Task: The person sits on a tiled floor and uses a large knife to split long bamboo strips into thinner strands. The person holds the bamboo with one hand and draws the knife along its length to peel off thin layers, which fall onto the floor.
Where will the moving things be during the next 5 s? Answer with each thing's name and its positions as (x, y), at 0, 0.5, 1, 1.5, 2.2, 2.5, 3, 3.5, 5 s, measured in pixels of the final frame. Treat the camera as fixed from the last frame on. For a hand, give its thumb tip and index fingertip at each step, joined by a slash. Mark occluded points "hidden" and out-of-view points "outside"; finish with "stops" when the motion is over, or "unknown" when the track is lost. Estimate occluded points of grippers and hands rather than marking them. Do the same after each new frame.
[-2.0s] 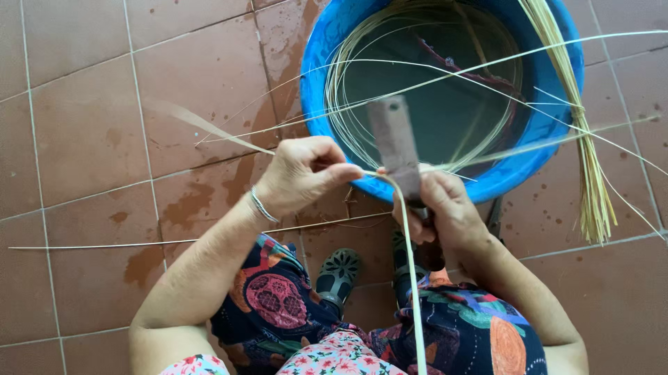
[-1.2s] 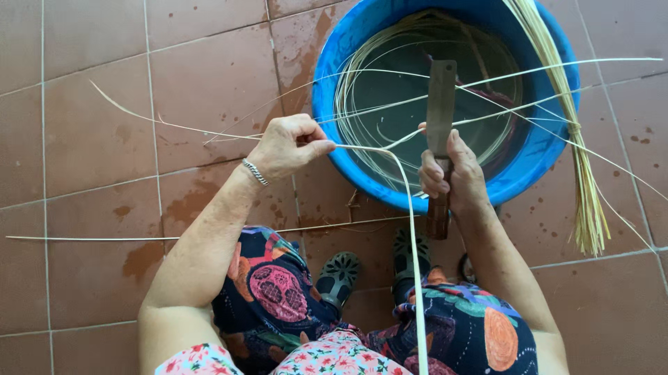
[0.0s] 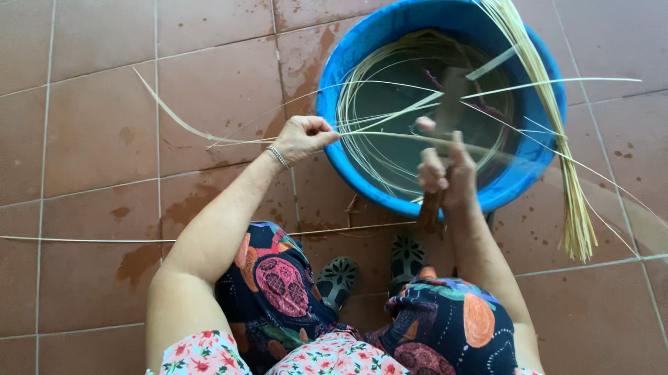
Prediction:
large knife with wooden handle: (443, 149) (410, 174) hidden hidden (421, 215) (446, 188) (441, 148) (452, 147) (489, 168)
long thin bamboo strip: (350, 133) (391, 158) (366, 280) (363, 263) (382, 226) (371, 202) (338, 165) (336, 136) (347, 116)
left hand: (338, 136)/(334, 139) (380, 161)/(373, 158) (341, 283)/(346, 257) (323, 275)/(327, 249) (374, 228)/(357, 209) (339, 200)/(305, 200) (358, 184)/(325, 171) (329, 173)/(324, 167) (330, 125)/(332, 119)
right hand: (461, 130)/(424, 123) (432, 160)/(389, 157) (410, 305)/(368, 298) (405, 297)/(368, 280) (451, 211)/(397, 206) (472, 186)/(420, 176) (460, 134)/(425, 129) (468, 131)/(443, 129) (490, 137)/(480, 158)

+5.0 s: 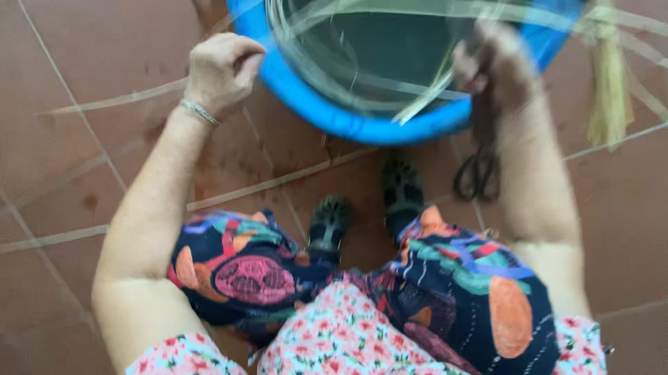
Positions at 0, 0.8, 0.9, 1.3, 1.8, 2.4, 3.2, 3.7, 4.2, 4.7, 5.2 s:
large knife with wooden handle: (484, 68) (460, 51) (449, 52) (445, 89) (467, 122) (440, 134) (420, 132) (419, 139) (412, 140) (478, 134) (410, 157)
long thin bamboo strip: (273, 44) (175, 169) (161, 187) (104, 260) stops
long thin bamboo strip: (193, 205) (193, 205) (191, 196) (184, 178) (166, 120) (41, 278) outside outside outside outside (66, 262)
left hand: (258, 61)/(259, 51) (288, 165)/(291, 156) (287, 172)/(289, 162) (243, 170)/(244, 165) (199, 111)/(193, 115) (353, 63)/(353, 56) (367, 96)/(372, 82) (371, 107)/(372, 97) (376, 116)/(373, 102) (328, 115)/(320, 113) (367, 132)/(360, 129)
right hand: (483, 20)/(472, 54) (476, 14)/(453, 52) (461, 21)/(446, 53) (434, 81)/(430, 65) (492, 110)/(448, 75) (462, 112)/(397, 58) (459, 115)/(374, 82) (452, 126)/(373, 93) (448, 136)/(405, 123) (533, 135)/(393, 95) (450, 159)/(361, 120)

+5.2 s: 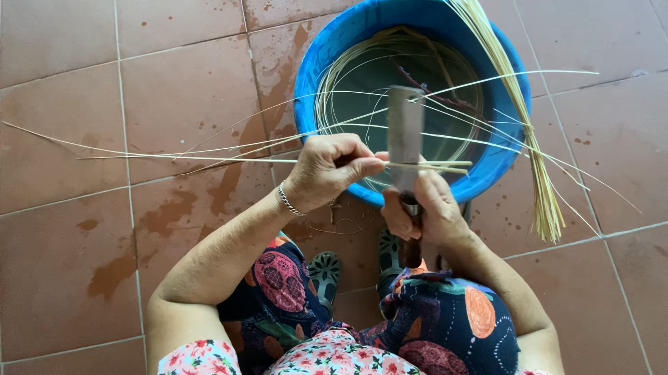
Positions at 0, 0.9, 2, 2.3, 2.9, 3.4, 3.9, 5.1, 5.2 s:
large knife with wooden handle: (406, 175) (398, 185) (448, 168) (403, 186) (455, 172) (453, 170) (505, 175) (416, 209) (413, 259)
long thin bamboo strip: (238, 159) (303, 169) (360, 160) (380, 174) (386, 159) (361, 131) (386, 122) (383, 192) (361, 225)
left hand: (379, 165)/(374, 165) (379, 175)/(372, 175) (355, 168)/(354, 164) (381, 180)/(380, 179) (350, 169)/(349, 168) (345, 142)/(350, 140) (333, 134)/(334, 131) (358, 186)/(358, 182) (345, 215)/(338, 211)
right hand: (429, 174)/(380, 154) (419, 177)/(378, 167) (470, 167)/(411, 148) (428, 180)/(387, 169) (485, 167)/(417, 149) (478, 162)/(428, 137) (540, 167)/(503, 131) (435, 209)/(400, 211) (420, 244)/(385, 245)

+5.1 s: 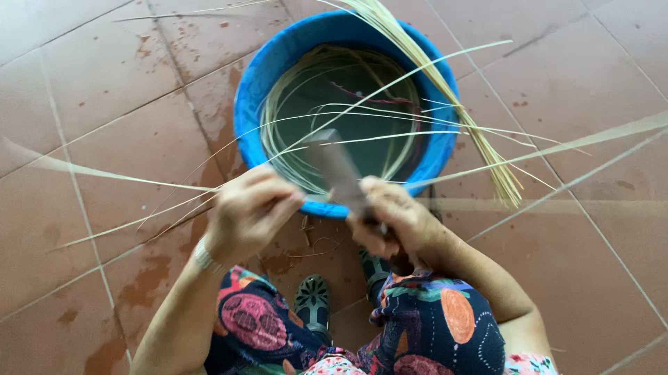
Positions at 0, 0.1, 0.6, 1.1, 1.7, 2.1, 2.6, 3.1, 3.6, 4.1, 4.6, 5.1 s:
large knife with wooden handle: (360, 203) (368, 252) (367, 229) (366, 201) (408, 129) (404, 118) (417, 109) (427, 106) (378, 133) (483, 105) (344, 137) (255, 151)
long thin bamboo strip: (324, 197) (307, 236) (223, 323) (285, 234) (272, 175) (271, 165) (269, 149) (262, 143) (302, 136) (312, 121) (317, 110) (237, 126)
left hand: (298, 198)/(296, 194) (288, 231)/(278, 229) (225, 321)/(226, 295) (274, 235)/(243, 228) (254, 174)/(238, 180) (262, 167)/(239, 170) (245, 154)/(229, 159) (248, 149)/(236, 156) (281, 144)/(270, 158) (267, 151)/(254, 166) (256, 157)/(244, 174) (209, 159)/(218, 164)
right hand: (375, 199)/(348, 209) (367, 237)/(340, 247) (335, 354)/(298, 345) (397, 200)/(340, 207) (429, 111)/(383, 107) (424, 98)/(387, 97) (433, 90)/(403, 89) (446, 89)/(418, 85) (392, 119)/(355, 115) (515, 95)/(463, 66) (357, 108)/(313, 120) (246, 124)/(227, 144)

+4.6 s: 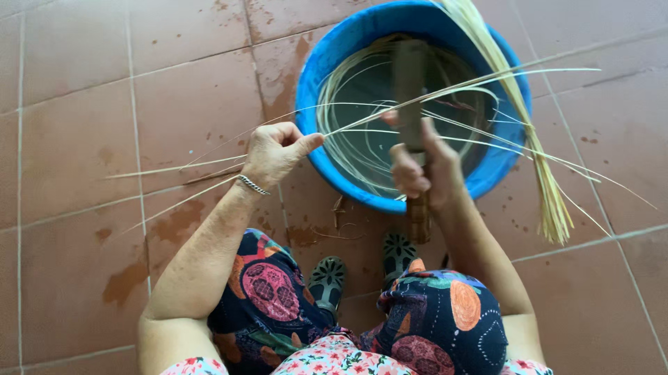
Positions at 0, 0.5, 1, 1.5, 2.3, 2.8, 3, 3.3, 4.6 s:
large knife with wooden handle: (412, 141) (332, 132) (332, 178) (346, 181) (370, 186) (398, 132) (397, 122) (411, 110) (424, 110)
long thin bamboo strip: (391, 109) (320, 104) (300, 171) (265, 285) (310, 211) (289, 164) (295, 156) (278, 143) (283, 139)
left hand: (319, 139)/(303, 152) (282, 129)/(287, 136) (271, 166)/(265, 170) (255, 282)/(245, 261) (290, 213)/(268, 193) (279, 164)/(250, 172) (281, 158)/(260, 159) (263, 144)/(244, 147) (245, 145)/(247, 140)
right hand: (434, 117)/(387, 118) (334, 104)/(308, 119) (347, 167)/(323, 180) (333, 297)/(296, 289) (394, 180)/(348, 185) (419, 118)/(378, 116) (417, 102)/(380, 100) (426, 92)/(392, 90) (434, 88)/(416, 88)

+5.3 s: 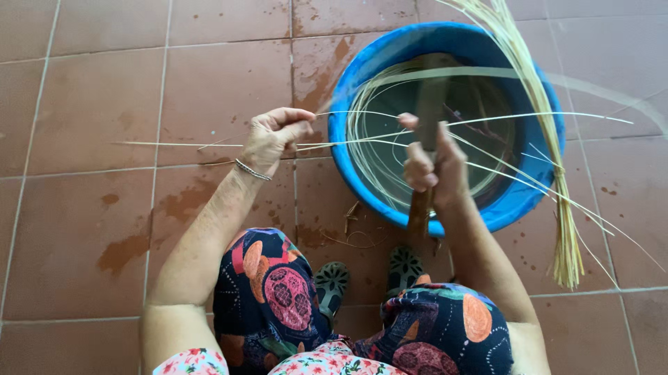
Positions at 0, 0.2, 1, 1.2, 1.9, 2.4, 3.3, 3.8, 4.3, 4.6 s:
large knife with wooden handle: (426, 146) (399, 155) (375, 176) (369, 183) (340, 222) (389, 212) (397, 191) (482, 187) (489, 198) (475, 207)
long thin bamboo strip: (417, 75) (436, 94) (440, 174) (441, 182) (326, 152) (379, 112) (342, 190) (304, 158) (414, 173) (383, 160)
left hand: (307, 126)/(311, 119) (343, 137)/(349, 129) (386, 159)/(387, 105) (385, 162)/(385, 149) (357, 91)/(363, 99) (247, 130)/(253, 127) (118, 264)/(119, 259) (156, 185)/(150, 184) (369, 195)/(400, 141) (397, 176)/(411, 137)
right hand: (447, 119)/(404, 118) (417, 132)/(377, 128) (366, 155)/(354, 162) (365, 159)/(362, 176) (324, 200)/(321, 205) (389, 198)/(367, 188) (406, 172)/(380, 170) (503, 169)/(467, 163) (513, 188)/(479, 177) (491, 188)/(463, 200)

